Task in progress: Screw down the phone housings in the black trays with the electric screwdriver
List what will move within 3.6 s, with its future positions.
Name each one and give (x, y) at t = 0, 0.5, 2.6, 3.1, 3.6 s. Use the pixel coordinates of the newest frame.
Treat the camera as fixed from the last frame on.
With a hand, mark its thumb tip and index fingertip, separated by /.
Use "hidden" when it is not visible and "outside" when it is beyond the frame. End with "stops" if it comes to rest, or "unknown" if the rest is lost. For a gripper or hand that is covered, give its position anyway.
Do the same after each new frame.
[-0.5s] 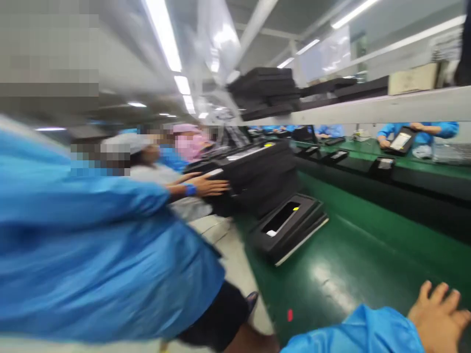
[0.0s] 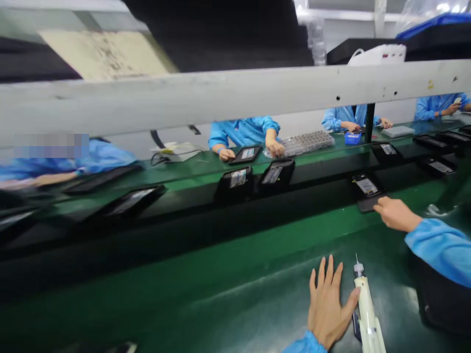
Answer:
open-backed phone with white battery: (366, 185) (380, 197) hidden hidden (418, 334)

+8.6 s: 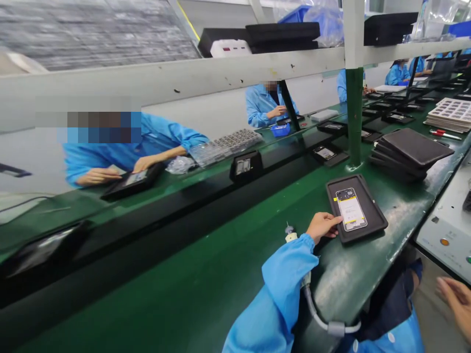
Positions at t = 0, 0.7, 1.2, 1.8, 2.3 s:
black foam tray: (356, 208) (254, 260) (233, 329) (247, 319) (247, 319)
open-backed phone with white battery: (351, 209) (246, 268) (224, 340) (238, 331) (238, 331)
left hand: (342, 216)/(338, 224) (232, 290)/(233, 286) outside (200, 336)/(214, 308) (195, 337)/(209, 313)

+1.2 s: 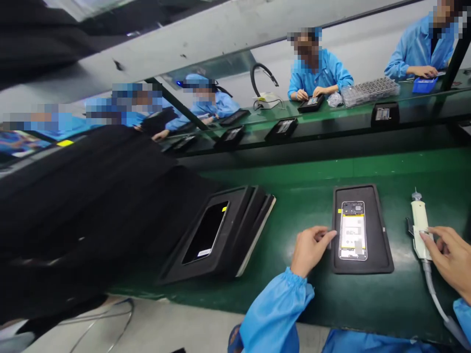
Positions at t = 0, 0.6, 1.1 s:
left hand: (335, 231)/(331, 231) (336, 215)/(343, 205) (336, 213)/(342, 206)

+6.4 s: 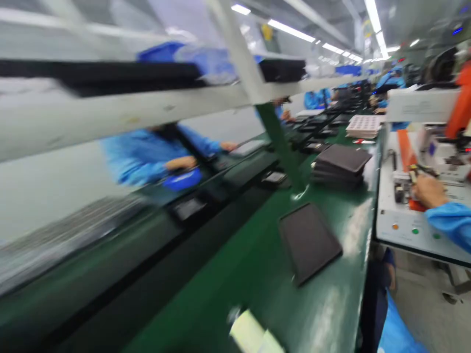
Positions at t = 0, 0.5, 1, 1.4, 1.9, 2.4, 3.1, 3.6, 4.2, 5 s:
black foam tray: (310, 241) (310, 241) (310, 241) (310, 241) (310, 241) (310, 241) (310, 241) (310, 241) (308, 242) (308, 251)
open-backed phone with white battery: hidden hidden outside outside outside outside outside outside (246, 350) (304, 257)

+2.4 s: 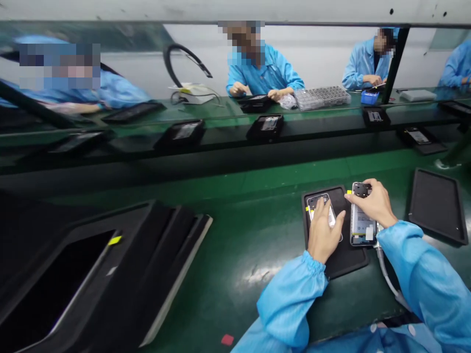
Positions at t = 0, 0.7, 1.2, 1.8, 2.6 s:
open-backed phone with white battery: (363, 214) (359, 213) (334, 210) (377, 208) (427, 205)
left hand: (345, 212)/(332, 200) (358, 222)/(355, 214) (336, 221)/(329, 214) (421, 235)/(428, 228) (400, 276)/(392, 277)
right hand: (348, 194)/(361, 185) (363, 183)/(363, 184) (357, 206)/(354, 203) unknown

